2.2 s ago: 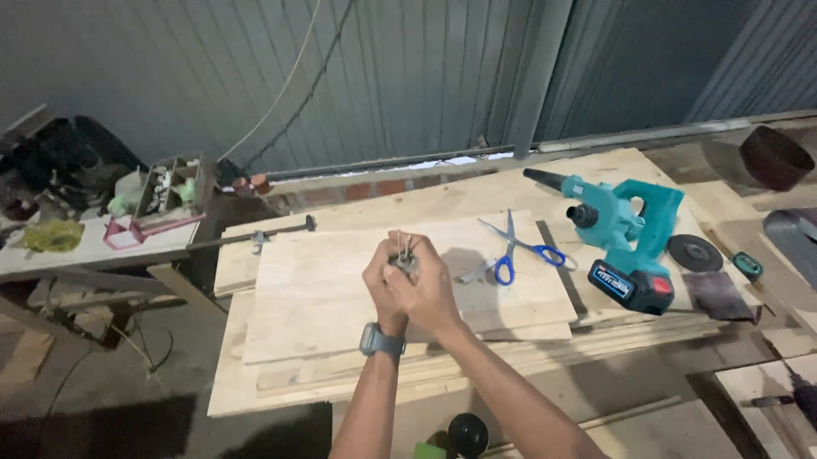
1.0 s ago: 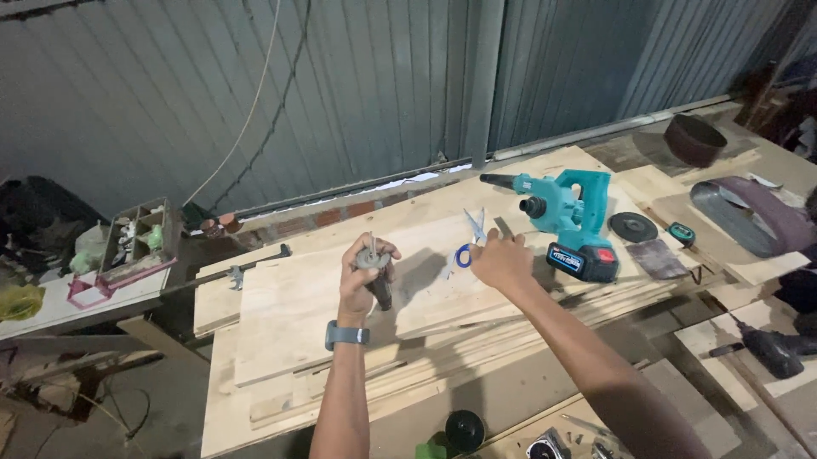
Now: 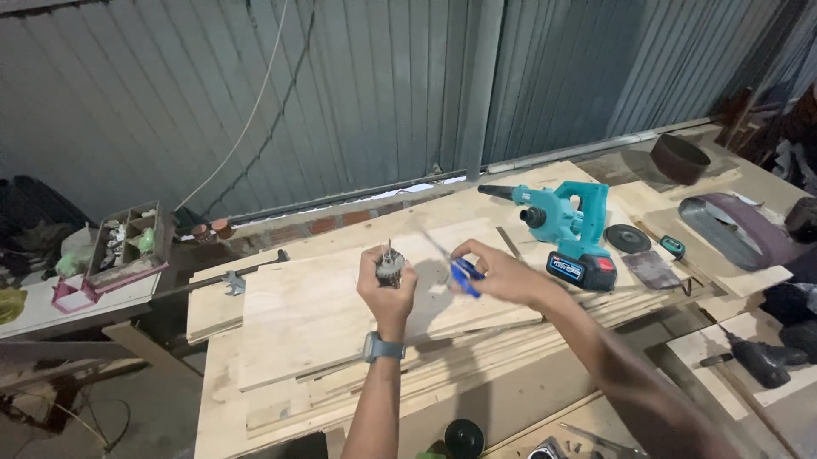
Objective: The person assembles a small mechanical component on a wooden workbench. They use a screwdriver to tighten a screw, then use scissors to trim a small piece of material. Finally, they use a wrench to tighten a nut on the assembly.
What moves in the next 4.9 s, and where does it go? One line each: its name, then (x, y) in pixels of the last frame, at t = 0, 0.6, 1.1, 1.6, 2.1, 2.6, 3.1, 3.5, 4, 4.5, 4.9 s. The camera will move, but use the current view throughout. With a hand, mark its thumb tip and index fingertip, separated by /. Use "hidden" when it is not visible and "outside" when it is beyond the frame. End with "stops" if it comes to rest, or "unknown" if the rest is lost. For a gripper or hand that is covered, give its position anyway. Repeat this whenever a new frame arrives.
blue-handled scissors: (453, 264) (411, 270) (405, 271) (431, 258) (460, 262) (467, 265) stops
left hand: (406, 262)/(392, 261) (403, 268)/(395, 271) (408, 253)/(397, 261) (403, 264)/(389, 260) (397, 274)/(401, 257) (393, 277)/(395, 261) (391, 279)/(391, 261) (404, 269)/(391, 251) (408, 267)/(388, 257) (393, 267)/(375, 258) (404, 265)/(385, 248)
right hand: (449, 286)/(452, 261) (425, 309)/(433, 273) (413, 309)/(424, 283) (435, 280)/(439, 258) (472, 283)/(472, 278) (390, 255)/(387, 252) (386, 252)/(391, 257) (374, 273)/(374, 232) (370, 277)/(367, 244) (358, 278)/(355, 245) (457, 307)/(467, 269)

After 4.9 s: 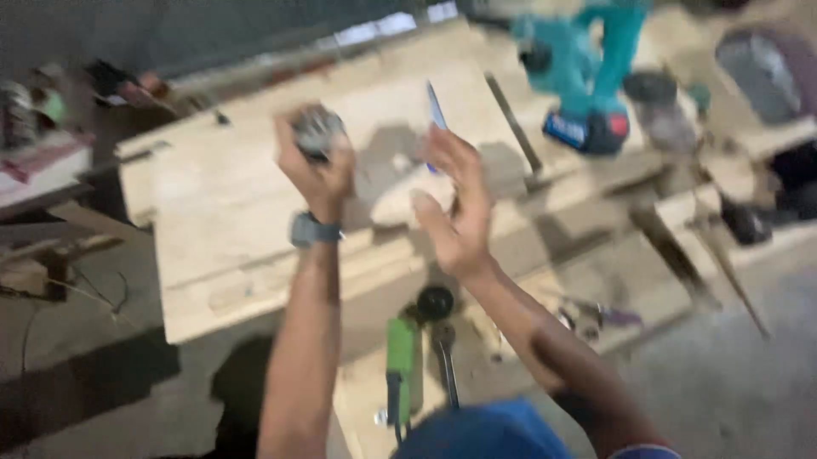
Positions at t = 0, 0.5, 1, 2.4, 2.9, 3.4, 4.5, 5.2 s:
metal motor armature with grey fan: (319, 134) (327, 144) (326, 141) (318, 153) (329, 158) (335, 134) (321, 141) (328, 136)
small silver ball bearing: (380, 417) (380, 417) (380, 417) (380, 417) hidden hidden (257, 132) (263, 128)
left hand: (345, 140)/(318, 115) (340, 143)/(324, 114) (343, 145)/(325, 115) (321, 151)/(303, 121) (346, 160)/(318, 125) (357, 138)/(338, 106) (353, 139)/(337, 120) (352, 144)/(336, 115)
right hand: (414, 199)/(429, 145) (464, 329)/(461, 312) (455, 372)/(461, 377) (590, 350)/(600, 340) (380, 451)/(376, 438) (431, 361)/(430, 338) (327, 125)/(300, 108) (322, 130)/(301, 49)

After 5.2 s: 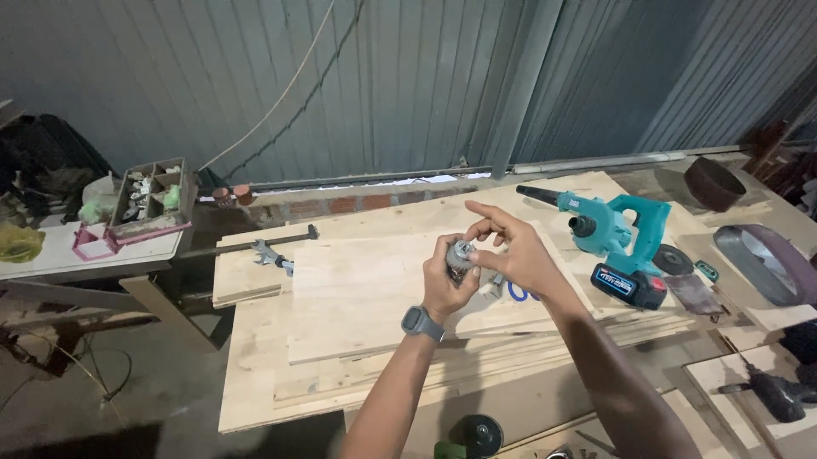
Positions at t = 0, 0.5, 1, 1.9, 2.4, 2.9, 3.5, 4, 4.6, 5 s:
silver adjustable wrench: outside outside outside outside outside (546, 414) (484, 261) (485, 266) (523, 243) (503, 249)
small silver ball bearing: (466, 250) (470, 251) (485, 254) (486, 246) (476, 245) (470, 246) hidden hidden (468, 247) (469, 246)
left hand: (480, 268)/(465, 246) (478, 269)/(464, 235) (485, 262)/(461, 255) (471, 252)/(460, 243) (471, 245)/(458, 240) (476, 251)/(466, 242) stops
right hand: (470, 255)/(466, 203) (467, 262)/(461, 245) (468, 263)/(464, 243) outside unknown

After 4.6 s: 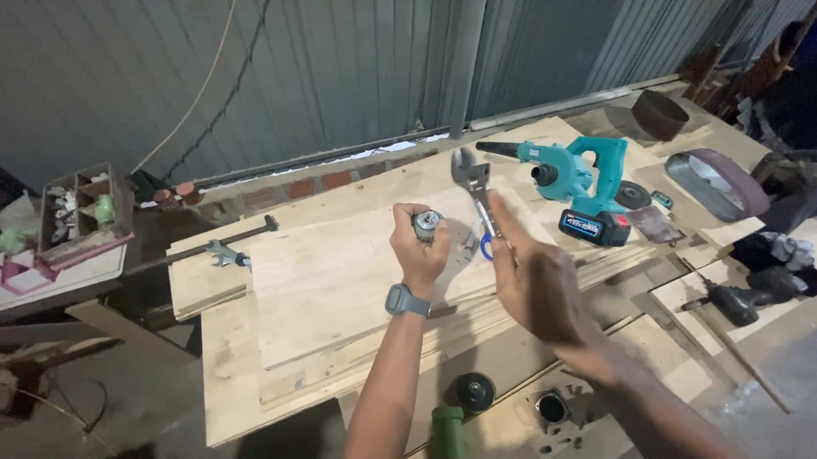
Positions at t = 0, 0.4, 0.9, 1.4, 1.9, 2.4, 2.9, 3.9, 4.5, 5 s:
silver adjustable wrench: (483, 210) (462, 219) (480, 199) (448, 237) (484, 249) (482, 283) (482, 283) (482, 283) (482, 283) (466, 254)
right hand: (501, 255)/(488, 208) (491, 252)/(471, 215) (493, 235)/(472, 184) (479, 262)/(451, 227) (476, 271)/(471, 246) (454, 224)/(452, 226) (440, 209)/(426, 216) (430, 211)/(433, 214) (431, 210)/(431, 215) (462, 275)/(484, 256)

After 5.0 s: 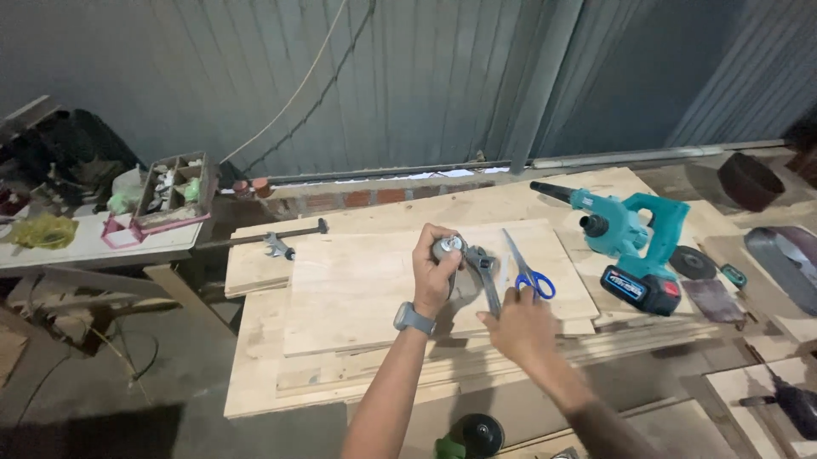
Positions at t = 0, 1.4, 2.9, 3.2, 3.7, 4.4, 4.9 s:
metal motor armature with grey fan: (448, 252) (448, 252) (466, 256) stops
silver adjustable wrench: (490, 289) (474, 265) (505, 255) (490, 266) (488, 266) (487, 256) (489, 257)
small silver ball bearing: (451, 244) hidden (466, 250) (459, 248) hidden hidden hidden
right hand: (483, 309)/(510, 296) (521, 313)/(493, 266) (525, 303)/(507, 256) (515, 311)/(498, 257) (513, 306)/(496, 259) (508, 311)/(492, 263) (509, 315)/(492, 263)

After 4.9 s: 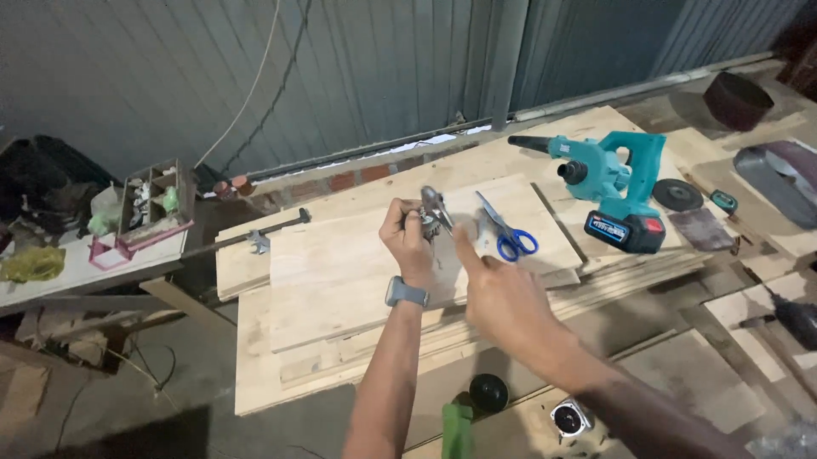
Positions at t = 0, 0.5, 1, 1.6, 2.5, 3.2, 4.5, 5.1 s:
metal motor armature with grey fan: (429, 226) (427, 225) (407, 226) (401, 230) (393, 252) (390, 259) (388, 272) (394, 274)
silver adjustable wrench: (448, 223) (511, 205) (470, 261) (452, 258) stops
small silver ball bearing: hidden (426, 198) (393, 184) (386, 197) (374, 213) hidden (363, 235) (366, 237)
left hand: (411, 212)/(421, 216) (418, 190)/(422, 200) (382, 182)/(401, 179) (371, 196)/(395, 191) (366, 204)/(387, 211) (364, 211)/(382, 217) (353, 227)/(367, 223) (358, 231)/(366, 228)
right hand: (480, 278)/(456, 227) (522, 247)/(515, 207) (469, 284)/(466, 267) (428, 257)/(437, 249) (385, 251)/(387, 249) (377, 254)/(385, 273) (375, 250)/(373, 264) (376, 252)/(379, 260)

